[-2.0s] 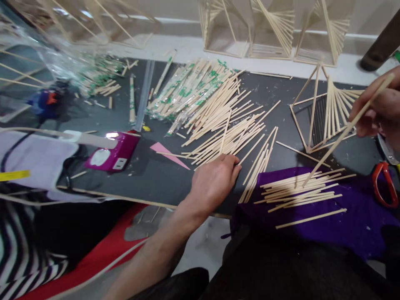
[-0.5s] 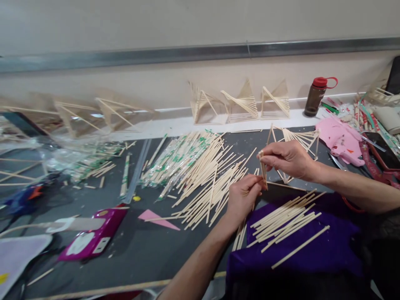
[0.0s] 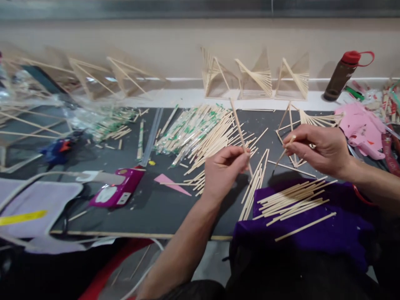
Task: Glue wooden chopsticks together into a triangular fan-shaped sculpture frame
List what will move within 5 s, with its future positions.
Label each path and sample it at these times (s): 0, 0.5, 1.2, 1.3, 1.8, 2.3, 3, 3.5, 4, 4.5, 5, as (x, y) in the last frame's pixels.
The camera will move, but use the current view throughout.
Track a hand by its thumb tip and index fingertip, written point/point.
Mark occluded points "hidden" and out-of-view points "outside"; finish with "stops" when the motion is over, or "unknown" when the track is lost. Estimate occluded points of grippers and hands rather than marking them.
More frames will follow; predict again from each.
wooden chopstick: (283, 154) (292, 169) (318, 152) (313, 148) (285, 130) (270, 136) (279, 148) (276, 150) (284, 150) (333, 180) (324, 175)
wooden chopstick: (241, 137) (291, 158) (313, 157) (308, 153) (280, 138) (267, 139) (273, 149) (272, 150) (279, 148) (330, 180) (322, 175)
wooden chopstick: hidden hidden hidden hidden hidden (305, 138) (276, 148) (274, 149) (282, 150) (337, 181) (326, 177)
left hand: (251, 156)/(251, 156) (283, 181)/(288, 183) (294, 178)/(296, 175) (290, 174)/(292, 173) (278, 165)/(280, 163) (280, 163)/(281, 162) (280, 170)/(280, 172) (280, 170)/(279, 174) (284, 170)/(287, 171) (291, 177)/(293, 168) (272, 159)/(276, 159)
right hand: (284, 145)/(283, 150) (295, 143)/(287, 143) (327, 139)/(318, 143) (320, 152)/(313, 151) (319, 180)/(318, 184) (303, 174)/(305, 176) (282, 172)/(282, 176) (281, 172)/(280, 176) (286, 178)/(283, 173) (332, 166)/(325, 170) (330, 171)/(328, 175)

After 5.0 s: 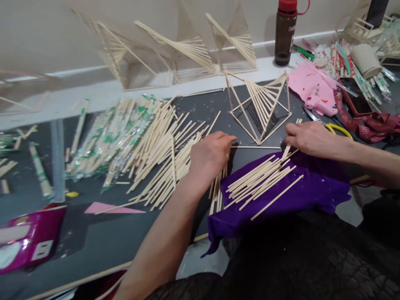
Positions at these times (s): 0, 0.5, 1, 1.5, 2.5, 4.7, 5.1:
wooden chopstick: (256, 148) (253, 138) (256, 127) (235, 130) (244, 141) (259, 126) (267, 129)
wooden chopstick: (289, 145) (288, 148) (267, 120) (238, 129) (290, 135) (285, 136) (285, 136)
wooden chopstick: (287, 146) (286, 148) (265, 122) (235, 130) (287, 134) hidden hidden
wooden chopstick: (291, 146) (290, 148) (270, 121) (240, 130) (294, 134) hidden hidden
left hand: (232, 143)/(238, 143) (231, 146)/(233, 147) (258, 149)/(257, 148) (237, 150)/(242, 151) (247, 153)/(248, 153) (267, 148)/(262, 158) (265, 152)/(263, 158)
right hand: (293, 139)/(293, 144) (292, 136)/(291, 141) (254, 130)/(244, 128) (230, 137)/(231, 142) (288, 139)/(286, 142) (256, 56)/(259, 56) (266, 63)/(268, 71)

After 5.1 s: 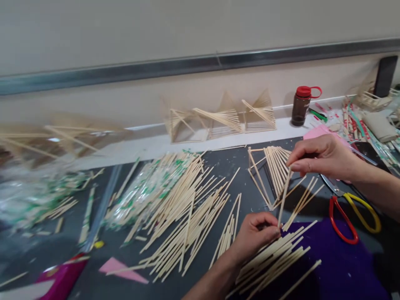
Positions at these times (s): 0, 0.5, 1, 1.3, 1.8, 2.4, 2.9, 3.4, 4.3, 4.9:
wooden chopstick: (284, 197) (296, 212) (296, 234) (260, 274) (261, 217) (288, 119) (280, 131) (293, 137) (268, 165) (269, 173)
left hand: (282, 230)/(278, 233) (286, 236)/(285, 235) (287, 238)/(289, 236) (290, 238)/(290, 238) (290, 237)/(291, 236) (287, 237)/(291, 239) (289, 241)/(293, 240) (289, 235)/(292, 237) (275, 206)/(277, 200) (274, 208)/(278, 202)
right hand: (289, 168)/(290, 172) (310, 195)/(308, 199) (306, 198)/(306, 209) (296, 233)/(296, 252) (299, 184)/(297, 197) (324, 105)/(321, 110) (319, 112)/(318, 114) (318, 111)/(318, 121) (265, 132)/(262, 138) (262, 150)/(264, 153)

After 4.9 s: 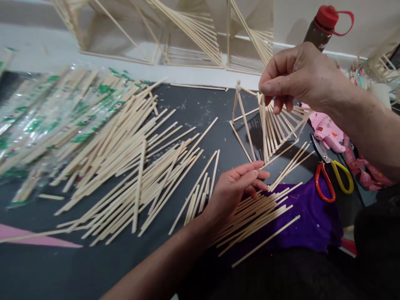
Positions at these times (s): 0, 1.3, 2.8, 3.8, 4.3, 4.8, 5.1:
left hand: (262, 172)/(265, 165) (263, 177)/(265, 161) (262, 170)/(263, 160) (265, 163)/(265, 162) stops
right hand: (261, 91)/(265, 94) (252, 97)/(263, 97) (253, 99)/(260, 92) (262, 99)/(264, 101) (265, 95)/(256, 104) (266, 98)/(254, 103) (263, 98)/(253, 104)

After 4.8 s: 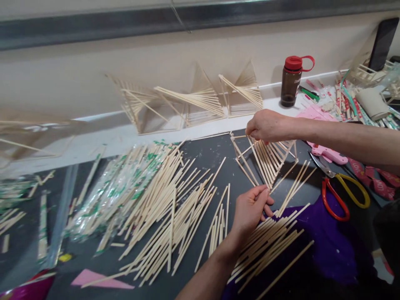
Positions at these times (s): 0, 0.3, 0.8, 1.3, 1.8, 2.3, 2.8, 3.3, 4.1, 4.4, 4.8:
wooden chopstick: (258, 161) (258, 162) (258, 161) (258, 161) (258, 161) (258, 162) (257, 162) (257, 162) (250, 158) (247, 159) (261, 173)
left hand: (270, 190)/(271, 190) (271, 190)/(271, 190) (270, 190)/(270, 190) (270, 189)/(270, 191) (270, 190)/(270, 190) (271, 190)/(271, 190) (270, 189)/(270, 191) (269, 189)/(269, 191) (258, 188)/(259, 190) (256, 189)/(256, 187) (269, 201)/(267, 198)
right hand: (256, 134)/(249, 139) (255, 135)/(250, 139) (260, 123)/(253, 128) (257, 130)/(248, 133) (253, 133)/(246, 136) (252, 133)/(246, 137) (252, 132)/(245, 136) (252, 132)/(244, 136) (248, 130)/(241, 133) (246, 127)/(244, 130) (257, 145)/(265, 148)

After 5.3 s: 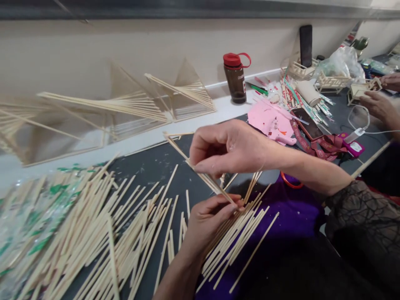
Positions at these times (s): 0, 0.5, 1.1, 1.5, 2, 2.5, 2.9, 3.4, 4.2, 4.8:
wooden chopstick: (214, 185) (222, 184) (232, 185) stops
pink hot glue gun: (279, 130) (279, 130) (280, 131) (294, 110) (286, 114) (269, 128) (258, 142) stops
left hand: (239, 203)/(238, 201) (239, 201)/(239, 201) (241, 203)/(243, 201) (241, 202)/(242, 199) (239, 203)/(241, 198) (238, 199)/(243, 196) stops
right hand: (196, 167)/(205, 168) (266, 125)/(263, 127) (280, 135)/(281, 130) (295, 116)/(290, 117) (287, 117)/(280, 119) (276, 131)/(264, 142) (264, 148)/(256, 159) (261, 148)/(255, 161) stops

